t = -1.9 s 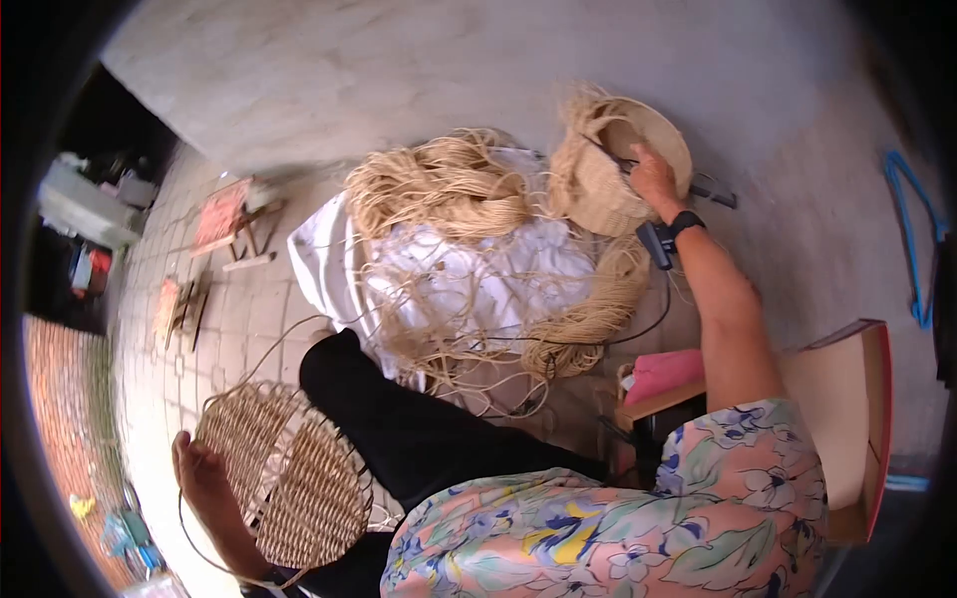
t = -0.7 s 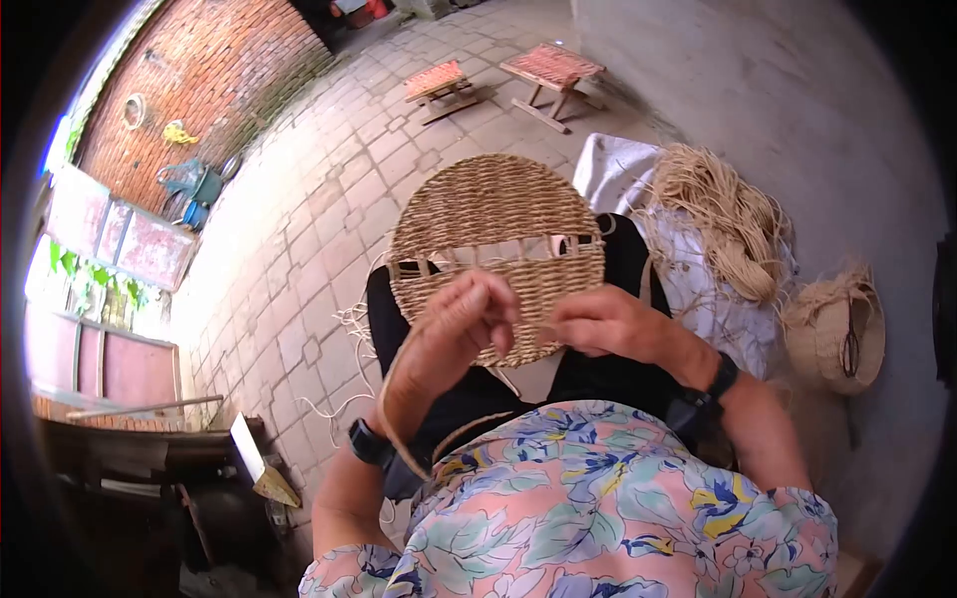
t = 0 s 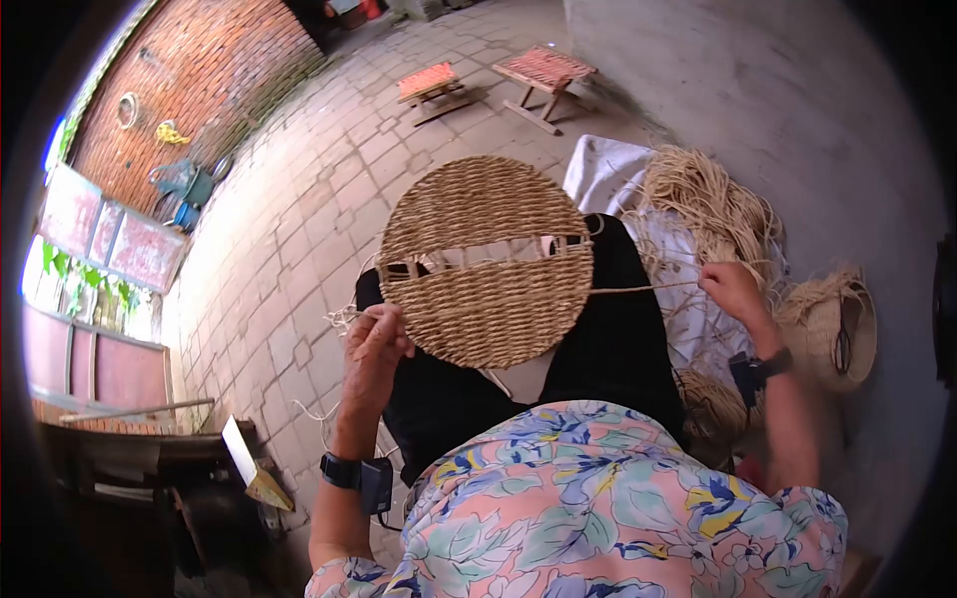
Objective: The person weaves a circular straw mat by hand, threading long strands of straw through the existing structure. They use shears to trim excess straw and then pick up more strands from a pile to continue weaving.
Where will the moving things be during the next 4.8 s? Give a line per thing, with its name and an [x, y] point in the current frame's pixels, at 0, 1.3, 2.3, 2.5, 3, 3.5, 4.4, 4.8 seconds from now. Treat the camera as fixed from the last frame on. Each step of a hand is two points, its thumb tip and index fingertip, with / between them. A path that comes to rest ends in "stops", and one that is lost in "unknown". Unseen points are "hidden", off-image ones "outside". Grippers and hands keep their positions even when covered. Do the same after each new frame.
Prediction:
long twisted straw strand: [621, 290] [639, 244] [614, 252] [601, 249] [598, 244] [570, 234] [541, 242] [465, 255]
left hand: [386, 314]/[397, 310] [583, 252]/[586, 244] [591, 248]/[582, 253] [587, 247]/[580, 249] [586, 244]/[579, 250] [537, 237]/[534, 237] [519, 248]/[513, 248] [444, 258]/[444, 251]
right hand: [707, 283]/[705, 283] [651, 256]/[651, 259] [631, 258]/[640, 260] [612, 260]/[619, 259] [608, 249]/[612, 248] [598, 243]/[601, 236] [555, 244]/[560, 243] [482, 261]/[480, 255]

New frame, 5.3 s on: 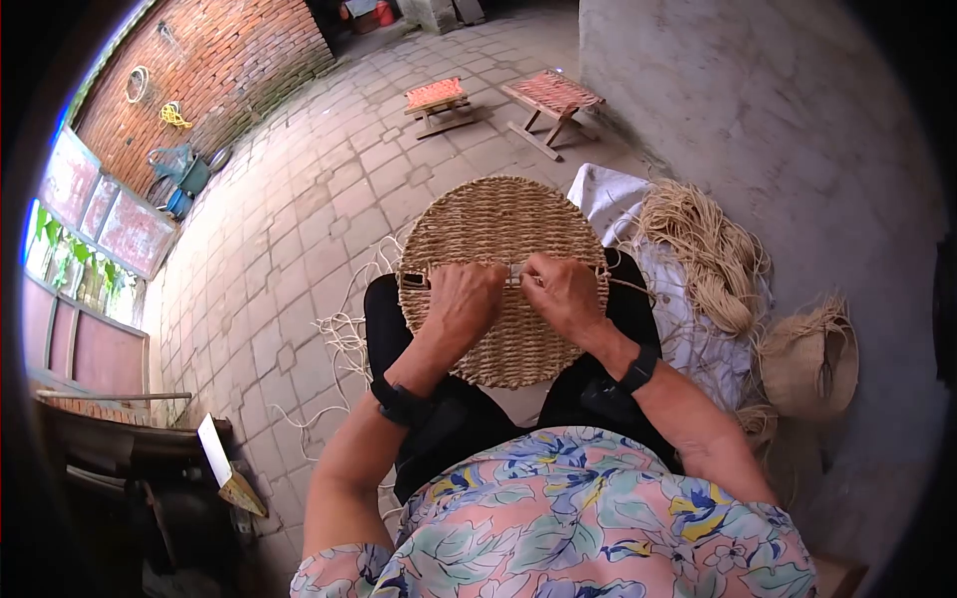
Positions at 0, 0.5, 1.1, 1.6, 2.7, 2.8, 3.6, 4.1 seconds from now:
round woven straw mat: [502, 280] [503, 278] [473, 296] [488, 286] [449, 274] [445, 274] [457, 269] [453, 265]
long twisted straw strand: [514, 275] [513, 272] [407, 290] [478, 268] [372, 247] [382, 256] [399, 270] [358, 275]
left hand: [488, 283]/[492, 282] [493, 275]/[489, 279] [378, 286]/[377, 278] [432, 262]/[432, 260] [348, 253]/[350, 246] [356, 267]/[359, 259] [390, 287]/[392, 283] [323, 288]/[322, 293]
right hand: [529, 276]/[534, 275] [528, 272]/[533, 267] [400, 266]/[399, 239] [510, 264]/[517, 260] [393, 268]/[392, 256] [412, 273]/[414, 266] [422, 277]/[424, 276] [442, 249]/[443, 243]

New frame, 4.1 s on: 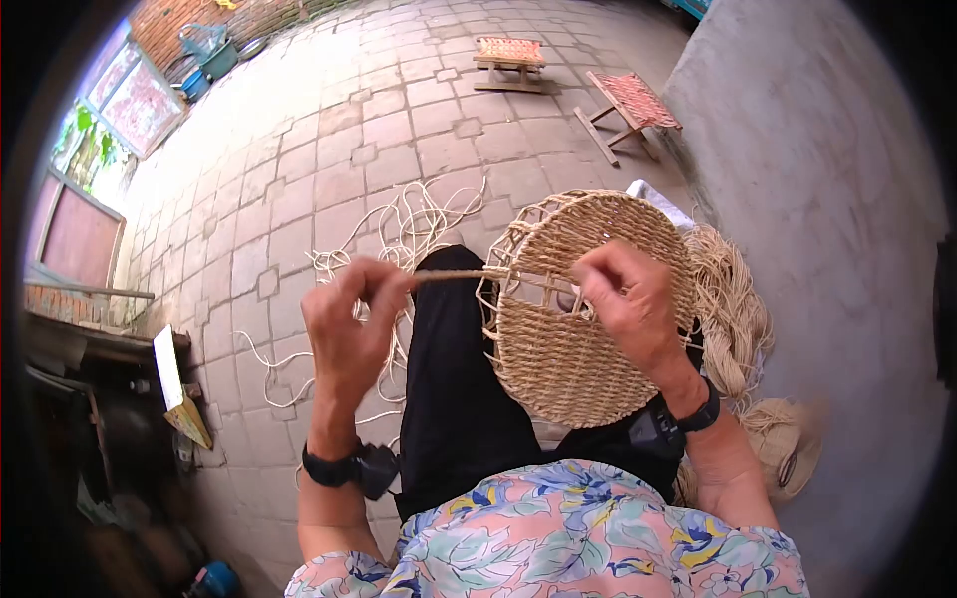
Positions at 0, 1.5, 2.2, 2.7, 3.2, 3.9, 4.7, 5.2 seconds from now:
round woven straw mat: [592, 306] [618, 309] [613, 308] [617, 311] [627, 314] stops
long twisted straw strand: [461, 274] [472, 281] [514, 291] [495, 280] [550, 281] [557, 284] stops
left hand: [405, 277]/[400, 282] [419, 281]/[416, 281] [482, 286]/[486, 289] [387, 248]/[405, 252] [514, 288]/[523, 284] [531, 295]/[554, 260] [544, 313]/[557, 258] [548, 309]/[556, 256]
right hand: [578, 278]/[579, 270] [579, 289]/[583, 281] [554, 296]/[562, 290] [580, 314]/[578, 301] [585, 318]/[576, 295] [569, 321]/[569, 315] [569, 317]/[564, 315] [575, 308]/[576, 307]

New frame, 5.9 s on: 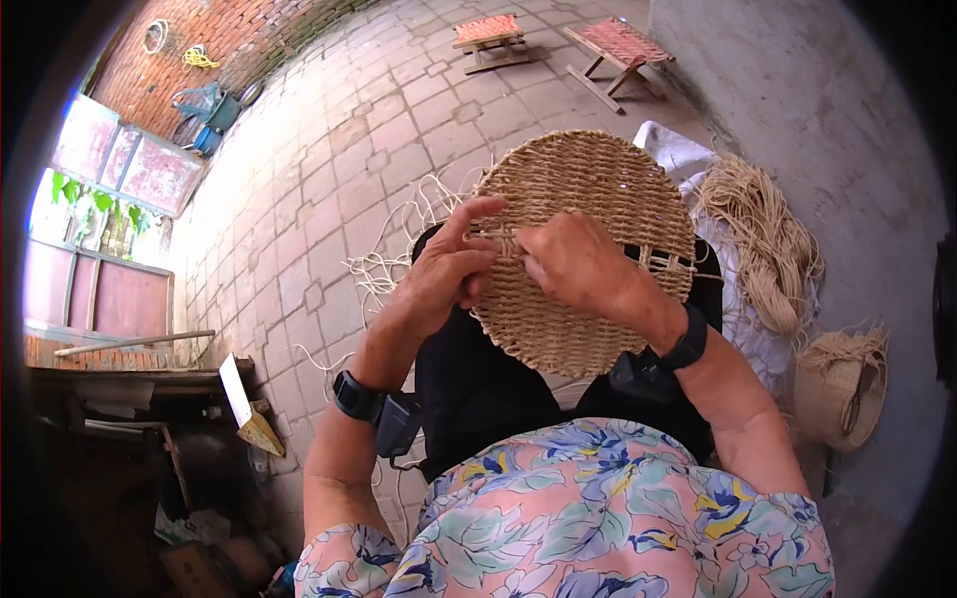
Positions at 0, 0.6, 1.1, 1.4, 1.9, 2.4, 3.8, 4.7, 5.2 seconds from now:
long twisted straw strand: [505, 239] [507, 240] [507, 232] [515, 233] [510, 233] [547, 252] [551, 246] [553, 254] [540, 259]
left hand: [494, 257]/[501, 208] [497, 254]/[516, 229] [535, 445]/[550, 417] [404, 340]/[378, 297] [262, 298]/[285, 269] [410, 251]/[412, 237] [544, 263]/[538, 255] [546, 265]/[544, 260] [496, 230]/[501, 240]
right hand: [532, 258]/[535, 253] [525, 257]/[532, 243] [532, 264]/[541, 255] [543, 254]/[551, 250] [542, 257]/[554, 257] [576, 260]/[586, 257] [563, 240]/[579, 269] [563, 266]/[568, 261] [589, 239]/[594, 237]

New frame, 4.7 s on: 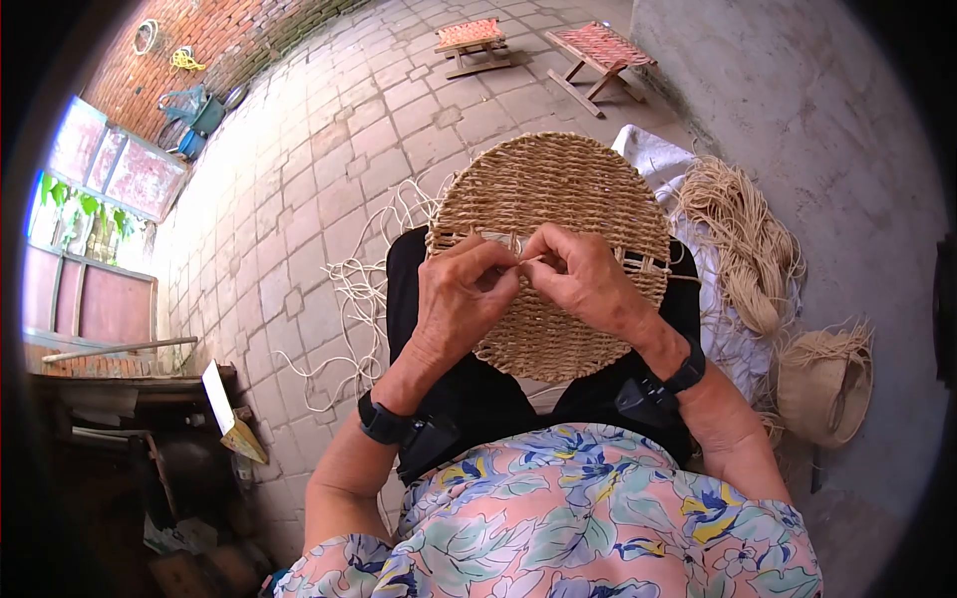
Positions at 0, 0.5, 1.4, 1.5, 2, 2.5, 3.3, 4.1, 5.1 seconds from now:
round woven straw mat: [549, 256] [556, 254] [559, 253] [560, 254] [563, 256] stops
left hand: [511, 270]/[510, 265] [461, 235]/[466, 245] [508, 247]/[508, 252] [503, 249]/[505, 250] [509, 258]/[513, 252] [503, 264]/[502, 261] [504, 258]/[502, 255] [508, 271]/[512, 260] [509, 268]/[513, 258]
right hand: [528, 270]/[534, 266] [555, 243]/[560, 241] [528, 263]/[522, 261] [529, 262]/[522, 259] [528, 264]/[532, 254] [526, 257]/[539, 261] [531, 269]/[536, 261] [542, 271]/[549, 263] [535, 268]/[532, 267]

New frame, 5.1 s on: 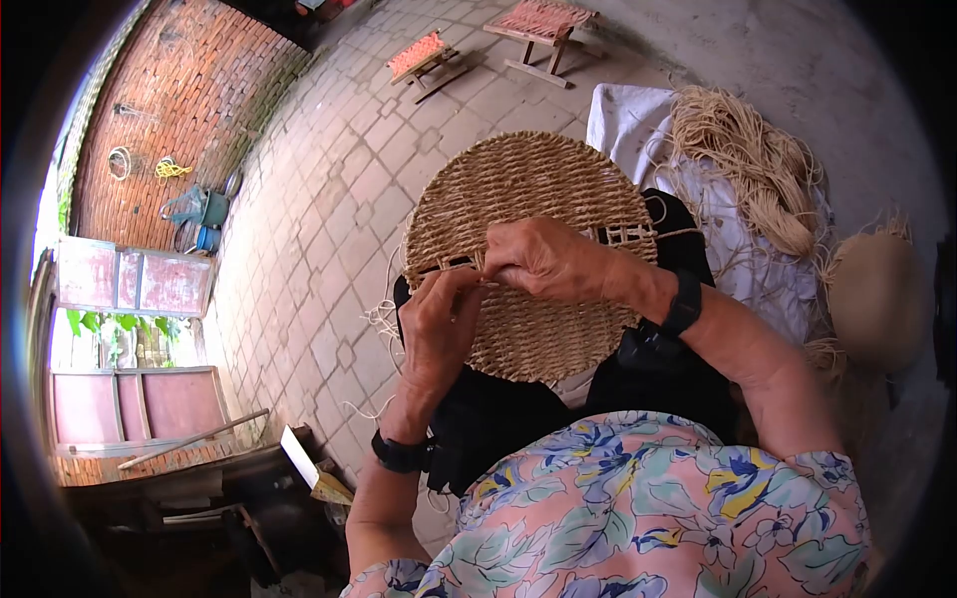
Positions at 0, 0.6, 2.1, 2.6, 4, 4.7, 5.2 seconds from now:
round woven straw mat: [531, 254] [531, 254] [532, 254] [531, 256] [518, 258] [512, 258] [505, 259]
long twisted straw strand: [486, 278] [488, 277] [489, 269] [491, 271] [463, 278] [434, 288] [416, 284]
left hand: [478, 288]/[475, 279] [481, 287]/[475, 278] [486, 287]/[482, 285] [481, 281]/[475, 275] [427, 283]/[434, 271] [403, 293]/[400, 289] [407, 292]/[406, 285]
right hand: [500, 281]/[499, 280] [499, 275]/[498, 268] [500, 271]/[508, 265] [501, 273]/[498, 264] [488, 291]/[491, 281] [500, 281]/[483, 276] [439, 278]/[434, 272]

